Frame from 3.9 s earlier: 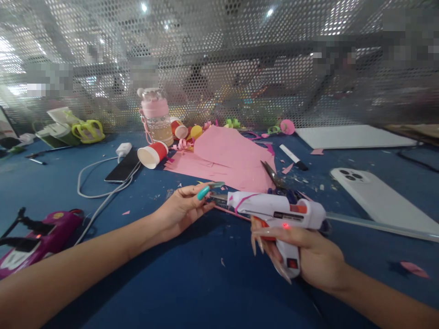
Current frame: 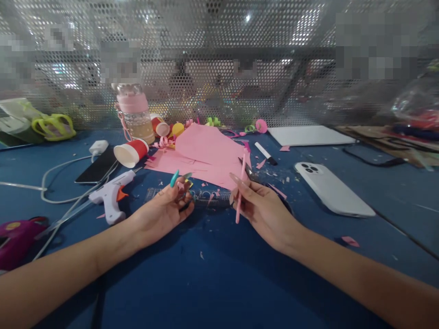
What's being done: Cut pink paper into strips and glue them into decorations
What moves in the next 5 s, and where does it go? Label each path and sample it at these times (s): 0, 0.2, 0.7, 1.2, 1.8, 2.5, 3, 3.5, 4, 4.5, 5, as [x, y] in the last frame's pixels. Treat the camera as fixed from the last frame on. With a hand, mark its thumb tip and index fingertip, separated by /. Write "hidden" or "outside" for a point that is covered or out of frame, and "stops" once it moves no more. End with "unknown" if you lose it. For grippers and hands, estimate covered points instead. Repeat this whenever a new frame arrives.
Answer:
small pink paper flower: [182, 185] [181, 185] [181, 187] [186, 186] [189, 189] [191, 193] stops
thin rolled pink paper stick: [241, 188] [236, 194] [228, 213] [220, 220] stops
left hand: [178, 182]/[181, 179] [179, 183]/[181, 177] [180, 185]/[183, 175] [183, 187]/[185, 184] [191, 192]/[187, 184] [189, 197]/[189, 187] stops
right hand: [235, 183]/[238, 195] [229, 193]/[237, 203] [221, 213]/[227, 224] [211, 226]/[221, 227] [209, 227]/[228, 232] stops

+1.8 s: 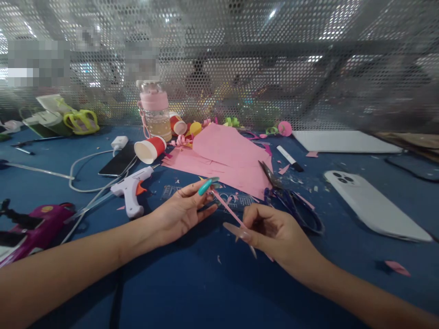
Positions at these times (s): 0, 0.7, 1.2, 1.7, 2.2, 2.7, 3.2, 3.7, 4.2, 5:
small pink paper flower: [210, 187] [212, 192] [213, 193] [213, 193] [213, 193] [213, 194] [213, 194] [213, 194] [215, 187] [209, 198]
left hand: [212, 191]/[208, 182] [211, 195]/[210, 185] [212, 197]/[210, 185] [213, 198]/[210, 185] [213, 198]/[210, 186] [212, 198]/[209, 186] [214, 198]/[209, 186] [213, 198]/[208, 187] [220, 201]/[213, 166] [213, 202]/[225, 191]
right hand: [232, 229]/[251, 236] [233, 229]/[250, 235] [232, 227]/[249, 235] [231, 227]/[249, 235] [230, 225]/[249, 234] [231, 225]/[249, 234] [230, 226]/[250, 234] [230, 223]/[248, 233] [238, 222]/[251, 232] [231, 227]/[245, 238]

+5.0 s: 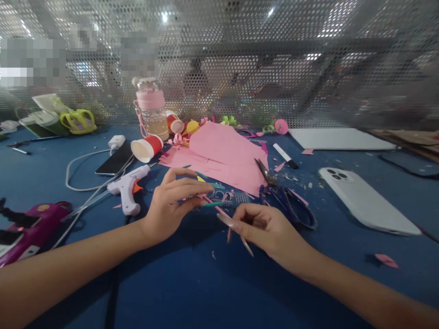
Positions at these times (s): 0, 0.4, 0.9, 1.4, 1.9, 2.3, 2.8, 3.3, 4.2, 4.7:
small pink paper flower: [202, 195] [203, 194] [203, 194] [202, 190] [225, 170] [222, 173] [222, 173] [241, 162] [199, 180] [182, 167]
thin rolled pink paper stick: [228, 218] [229, 218] [229, 217] [229, 216] [239, 211] [238, 213] [238, 213] [242, 206] [216, 222] [198, 212]
rounded pink paper sheet: [222, 143] [222, 143] [222, 143] [222, 143] [222, 143] [222, 143] [222, 143] [222, 143] [222, 143] [210, 140]
left hand: [207, 199]/[218, 188] [205, 195]/[217, 187] [206, 196]/[214, 190] [213, 204]/[214, 170] [210, 197]/[204, 166] [219, 216]/[217, 163] [216, 214]/[221, 167] [215, 207]/[214, 166] [223, 208]/[222, 212] [203, 191]/[206, 197]
right hand: [223, 223]/[237, 233] [225, 221]/[237, 231] [225, 220]/[237, 230] [226, 218]/[238, 230] [232, 212]/[240, 223] [230, 213]/[238, 221] [229, 213]/[240, 222] [234, 207]/[239, 214] [207, 231]/[211, 231] [200, 165]/[210, 142]

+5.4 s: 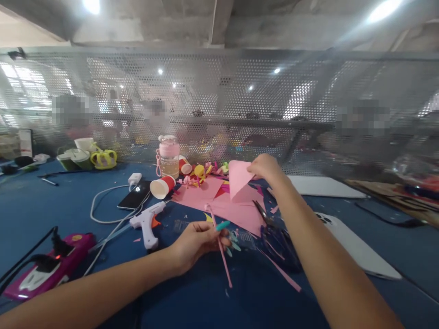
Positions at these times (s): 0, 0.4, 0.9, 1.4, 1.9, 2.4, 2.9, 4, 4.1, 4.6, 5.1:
thin rolled pink paper stick: [220, 247] [222, 246] [223, 247] [221, 249] [221, 248] [221, 248] [218, 245] [216, 239] stops
magenta disc: hidden hidden hidden hidden hidden [229, 170] [228, 219] [231, 220] [229, 219] [246, 215] [235, 254]
rounded pink paper sheet: [239, 178] [243, 187] [259, 185] [256, 191] [242, 198] [241, 188] [232, 182] [223, 184] stops
right hand: [250, 170]/[250, 170] [225, 185]/[215, 183] [224, 186]/[226, 180] [229, 195]/[231, 185] [230, 182]/[227, 180] [231, 172]/[228, 164] [229, 171]/[227, 170] [222, 226]/[219, 210] [218, 226]/[218, 212] [237, 217]/[248, 212] [227, 249]/[222, 248]

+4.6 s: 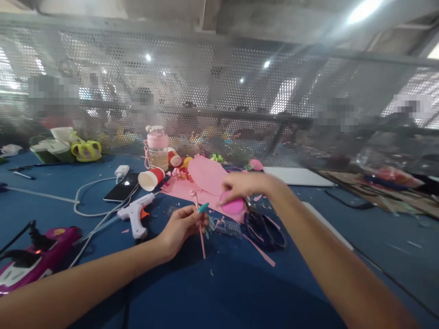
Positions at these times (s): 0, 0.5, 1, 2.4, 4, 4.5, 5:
white hot glue gun: [134, 213] [134, 213] [134, 213] [134, 213] [134, 212] [162, 196] [152, 193]
small pink paper flower: [193, 193] [196, 193] [195, 194] [185, 187] hidden hidden [180, 172]
thin rolled pink paper stick: [200, 226] [201, 229] [200, 228] [195, 218] hidden hidden [178, 221]
magenta disc: [232, 204] [221, 240] [221, 240] [239, 191] hidden [211, 232] [211, 232]
clear plastic stencil ruler: [219, 225] hidden hidden [237, 172] [222, 192] stops
left hand: [210, 211]/[207, 218] [210, 212]/[208, 221] [209, 211]/[207, 218] [200, 201]/[201, 207] unknown
right hand: [223, 206]/[234, 201] [214, 236]/[210, 235] [212, 232]/[215, 231] [230, 184]/[234, 190] [122, 245]/[141, 231] [165, 212]/[170, 210] [173, 193]/[180, 199]

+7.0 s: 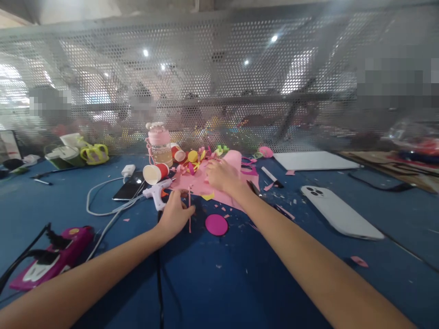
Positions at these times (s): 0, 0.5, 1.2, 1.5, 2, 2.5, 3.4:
rounded pink paper sheet: hidden [239, 168] [234, 168] [238, 167] [216, 168] stops
long folded pink paper piece: hidden hidden hidden [210, 163] [210, 124] [261, 122] [223, 151]

